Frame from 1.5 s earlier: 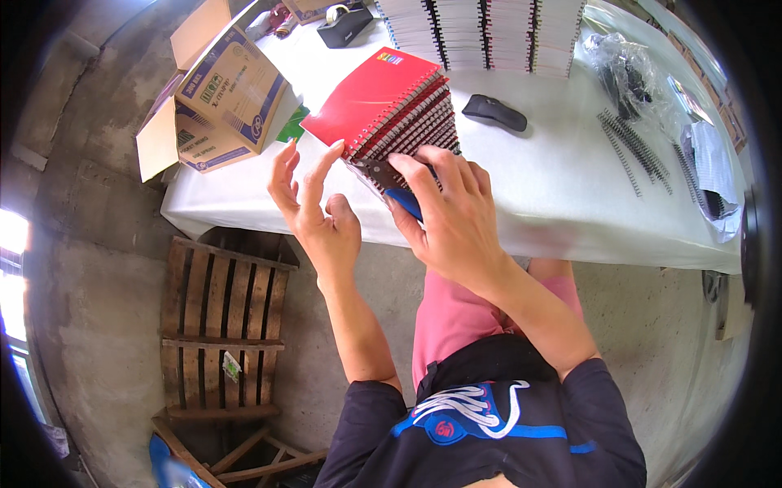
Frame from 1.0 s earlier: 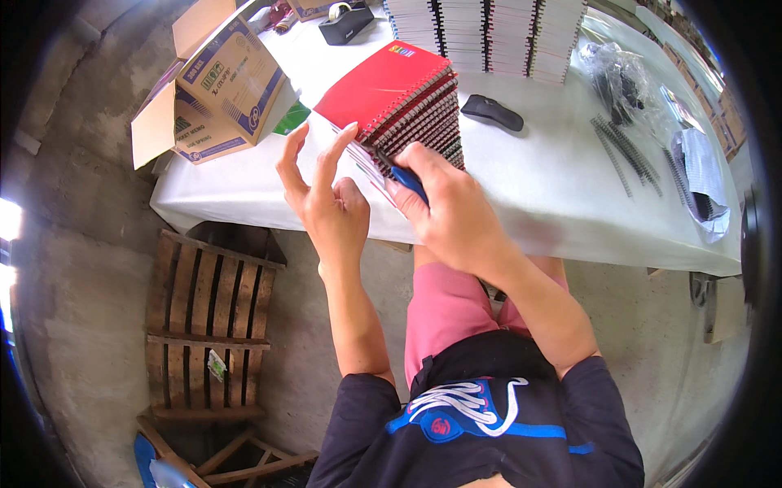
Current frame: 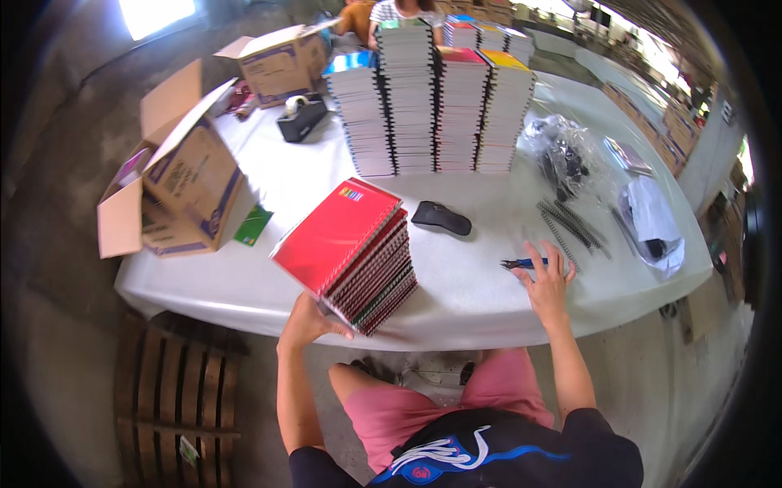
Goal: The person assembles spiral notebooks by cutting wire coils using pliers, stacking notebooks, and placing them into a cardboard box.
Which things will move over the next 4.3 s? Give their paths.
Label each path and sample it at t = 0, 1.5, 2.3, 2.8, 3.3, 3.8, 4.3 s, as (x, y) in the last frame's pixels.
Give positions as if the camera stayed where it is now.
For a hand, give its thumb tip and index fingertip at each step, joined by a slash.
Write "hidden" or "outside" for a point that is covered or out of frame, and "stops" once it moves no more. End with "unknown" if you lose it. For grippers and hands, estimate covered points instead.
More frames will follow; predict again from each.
blue-handled pliers: (523, 264) (526, 280) (571, 222) stops
stack of red spiral notebooks: (348, 254) (391, 248) (364, 271) (422, 274) (449, 252) (445, 266) (498, 223)
clear plastic bag of black coils: (565, 156) (565, 156) (563, 141) (585, 143) (596, 125) stops
black stapler: (441, 220) (441, 220) (441, 220) (441, 220) (507, 203) (528, 226) (581, 209)
bunch of loose black wire coils: (569, 228) (569, 228) (569, 228) (569, 228) (569, 228) (584, 226) (624, 228)
left hand: (355, 337)/(330, 272) (392, 300)/(385, 279) (402, 297)/(393, 287) (440, 301)/(428, 291) (469, 283)/(458, 273) (463, 291)/(451, 281) (506, 250)/(497, 241)
right hand: (516, 270)/(529, 247) (535, 275)/(546, 263) (593, 156)/(590, 161) (640, 151)/(641, 155) (521, 228)/(511, 198) (532, 248)/(539, 227) (582, 233)/(588, 213)

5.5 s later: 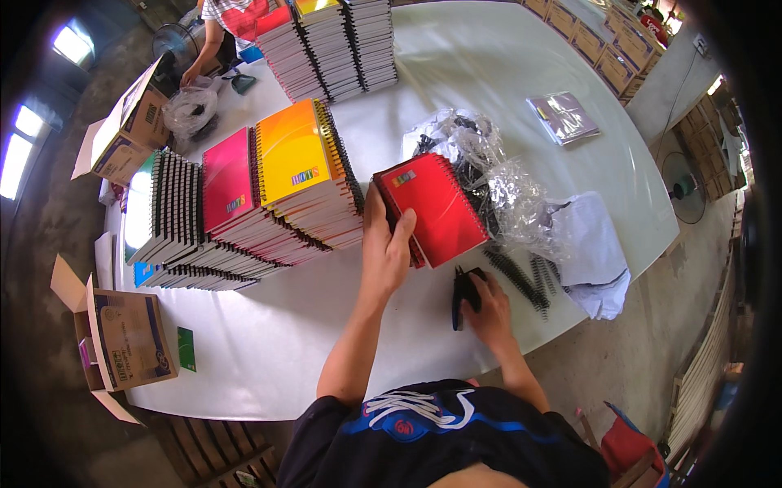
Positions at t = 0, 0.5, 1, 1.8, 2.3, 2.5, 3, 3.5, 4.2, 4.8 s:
stack of red spiral notebooks: (430, 210) (427, 210) (437, 216) (414, 161) (363, 194) stops
black stapler: (472, 289) (506, 284) stops
small stack of green spiral notebooks: (159, 207) (159, 207) (159, 207) (159, 207) (159, 207) (159, 207) (158, 204) (149, 216) (130, 237) (37, 365)
left hand: (411, 213)/(377, 179) (413, 267)/(377, 223) (420, 271)/(394, 243) (422, 267)/(402, 247) (188, 318)/(176, 299) (164, 288)/(200, 260) (145, 272)/(193, 250) (136, 273)/(187, 248) (140, 262)/(164, 238) (132, 327)/(92, 217)
right hand: (466, 303)/(475, 274) (464, 238)/(453, 229) (460, 216)/(461, 195) (443, 174)/(423, 169) (473, 169)/(471, 154) (227, 77)/(225, 77) (159, 184)/(186, 137) (151, 182)/(175, 162) (124, 204)/(154, 115) unknown

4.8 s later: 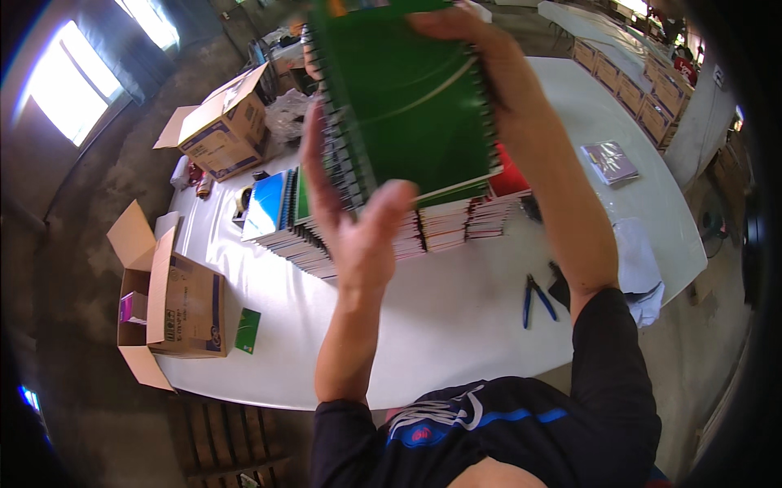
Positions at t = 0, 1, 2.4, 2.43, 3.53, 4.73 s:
small stack of green spiral notebooks: (403, 104) (547, 124) (492, 136) (491, 136) hidden (490, 146)
left hand: (394, 177)/(316, 117) (526, 216)/(549, 214) (509, 181)/(505, 145) (510, 181)/(506, 145) (354, 355)/(348, 345) (320, 213)/(329, 190)
right hand: (414, 11)/outside (562, 109)/(526, 86) (501, 127)/(489, 119) (501, 126)/(490, 117) (333, 143)/(318, 163) (568, 298)/(574, 278)

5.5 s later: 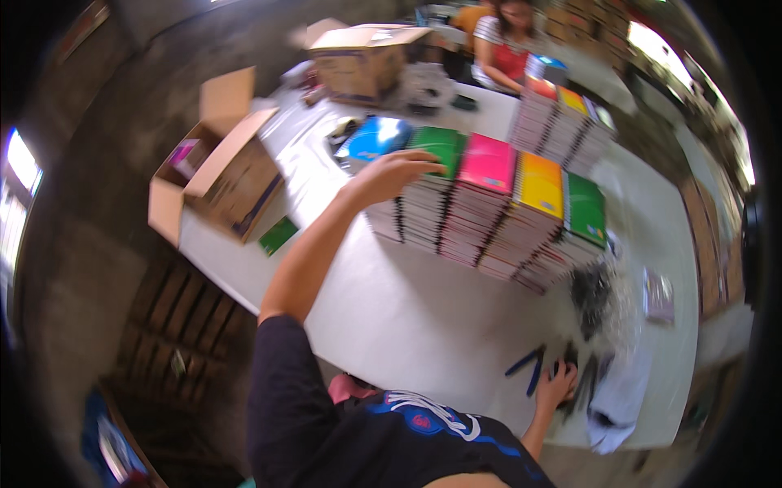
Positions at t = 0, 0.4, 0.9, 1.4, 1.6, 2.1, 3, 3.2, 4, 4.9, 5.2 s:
stack of purple unbound notebooks: (187, 155) (187, 155) (187, 155) (187, 155) (187, 155) (187, 155) (184, 155) (183, 154) (180, 152) (159, 125) (232, 221)
left hand: (418, 181)/(445, 169) (362, 203)/(377, 171) (167, 233)/(150, 196) (159, 222)/(146, 182) (164, 217)/(158, 174) (160, 211)/(164, 161) (165, 214)/(171, 168) (166, 214)/(170, 167) (164, 210)/(173, 163) (160, 205)/(168, 164) (166, 206)/(168, 164)
right hand: (547, 374)/(560, 362) (532, 350)/(541, 336) (287, 230)/(278, 218) (267, 170)/(264, 160) (234, 141)/(238, 126) (191, 130)/(217, 139) (206, 155)/(208, 159) (205, 151)/(208, 158) (196, 135)/(208, 153) (162, 152)/(196, 130) (253, 312)/(311, 277)

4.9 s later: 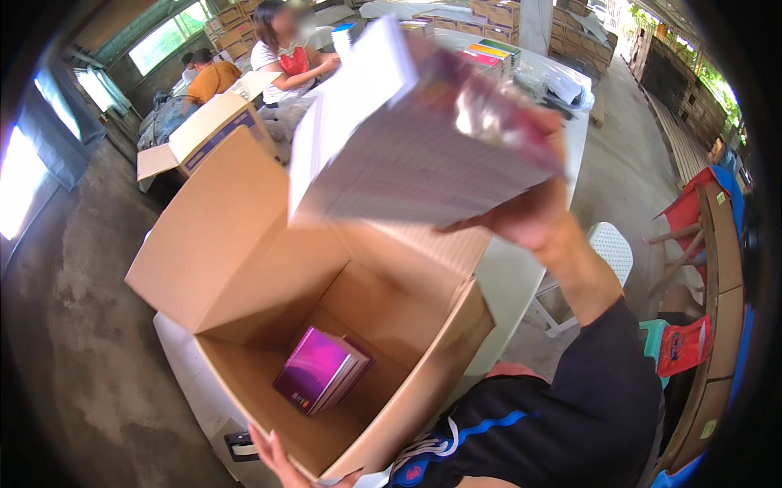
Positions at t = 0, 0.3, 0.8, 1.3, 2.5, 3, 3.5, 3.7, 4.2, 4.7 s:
stack of purple unbound notebooks: (422, 134) (570, 106) (525, 150) (528, 144) stops
left hand: (360, 473)/(274, 429) (385, 440)/(296, 410) (388, 426)/(323, 392) (400, 439)/(324, 402) (370, 477)/(338, 457) (371, 469)/(340, 458) (354, 461)/(326, 461) (353, 458)/(326, 459) (351, 458)/(324, 459) (349, 464)/(325, 458)
right hand: (541, 108)/(452, 113) (605, 114)/(570, 112) (538, 149)/(526, 157) (562, 127)/(565, 128) (320, 346)/(325, 356) (305, 359)/(313, 367) (295, 359)/(304, 369) (300, 354)/(308, 365) (297, 349)/(303, 362) (308, 320)/(318, 348)

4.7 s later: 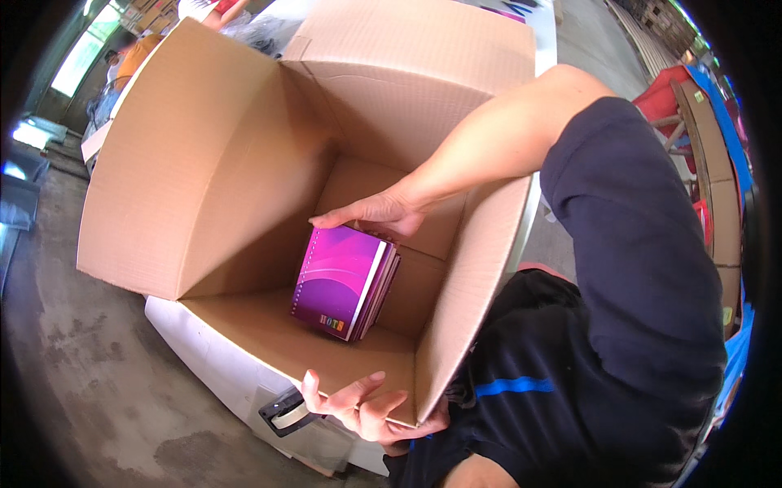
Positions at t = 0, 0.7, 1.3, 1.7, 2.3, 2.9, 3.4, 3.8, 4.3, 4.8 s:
stack of purple unbound notebooks: (342, 282) (352, 278) (317, 240) outside outside (503, 8) outside stops
thin stack of purple unbound notebooks: hidden hidden (363, 279) (363, 279) (363, 279) (363, 279) (363, 279) (363, 279) (364, 275) (342, 289)
left hand: (425, 391)/(396, 395) (450, 384)/(408, 385) (448, 385)/(391, 378) (433, 396)/(378, 387) (443, 350)/(378, 373) (450, 342)/(384, 371) (459, 379)/(366, 376) (456, 356)/(412, 396) (472, 372)/(430, 390) (457, 376)/(424, 391)
right hand: (313, 222)/(331, 264) (347, 259)/(330, 258) (320, 215)/(321, 227) outside outside outside/(506, 3) outside (343, 211)/(366, 203) (349, 246)/(363, 257) (338, 288)/(352, 280)

